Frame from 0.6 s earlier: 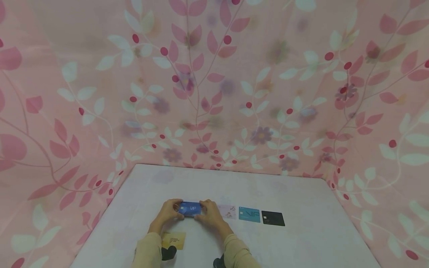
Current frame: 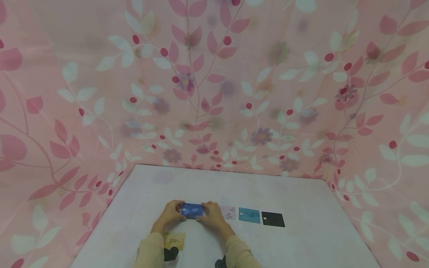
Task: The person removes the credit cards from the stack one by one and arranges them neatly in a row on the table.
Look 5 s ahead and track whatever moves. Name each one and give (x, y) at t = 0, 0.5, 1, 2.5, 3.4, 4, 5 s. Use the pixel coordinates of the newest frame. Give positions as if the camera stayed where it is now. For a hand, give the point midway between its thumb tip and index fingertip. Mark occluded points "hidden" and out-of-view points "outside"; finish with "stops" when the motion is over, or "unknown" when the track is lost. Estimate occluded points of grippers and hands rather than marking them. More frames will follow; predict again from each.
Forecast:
dark blue VIP card: (192, 210) (193, 210) (196, 211) (201, 211) stops
left hand: (183, 212) (185, 212) (187, 212) (192, 212) stops
right hand: (197, 213) (198, 213) (200, 213) (206, 213) stops

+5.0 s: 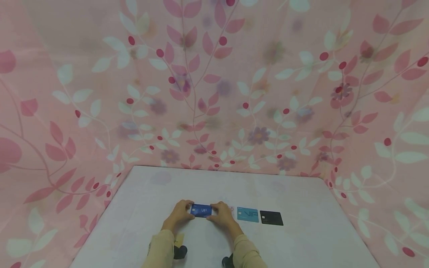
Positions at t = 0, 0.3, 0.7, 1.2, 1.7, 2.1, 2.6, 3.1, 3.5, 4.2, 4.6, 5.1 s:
gold card: (178, 240) (178, 240) (178, 240) (178, 240) (178, 240) (178, 240) (178, 240) (178, 240) (178, 240) (169, 241) stops
left hand: (192, 212) (191, 212) (191, 212) (192, 212) (185, 211) (178, 216) (170, 225) (161, 233) (154, 238) (153, 242) (163, 241) (164, 239)
right hand: (207, 213) (207, 213) (207, 213) (208, 210) (210, 206) (206, 211) (196, 221) (186, 233) (181, 240) (170, 249) (174, 246) (175, 244)

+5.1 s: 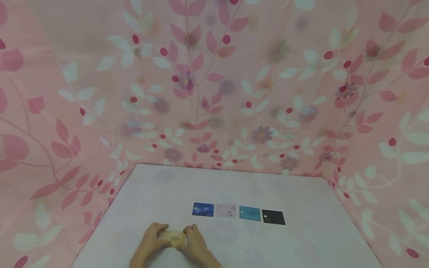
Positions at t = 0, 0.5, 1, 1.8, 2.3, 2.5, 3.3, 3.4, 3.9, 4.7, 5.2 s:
gold card: (173, 239) (173, 238) (172, 238) (172, 238) (171, 238) (171, 238) (170, 234) (170, 232) (172, 221) (174, 208) (174, 204)
left hand: (167, 237) (168, 237) (167, 237) (167, 237) (163, 240) (163, 239) (162, 235) (162, 234) (162, 222) (165, 209) (165, 205)
right hand: (177, 242) (178, 241) (178, 242) (177, 241) (176, 242) (176, 243) (176, 237) (176, 236) (178, 225) (180, 211) (181, 206)

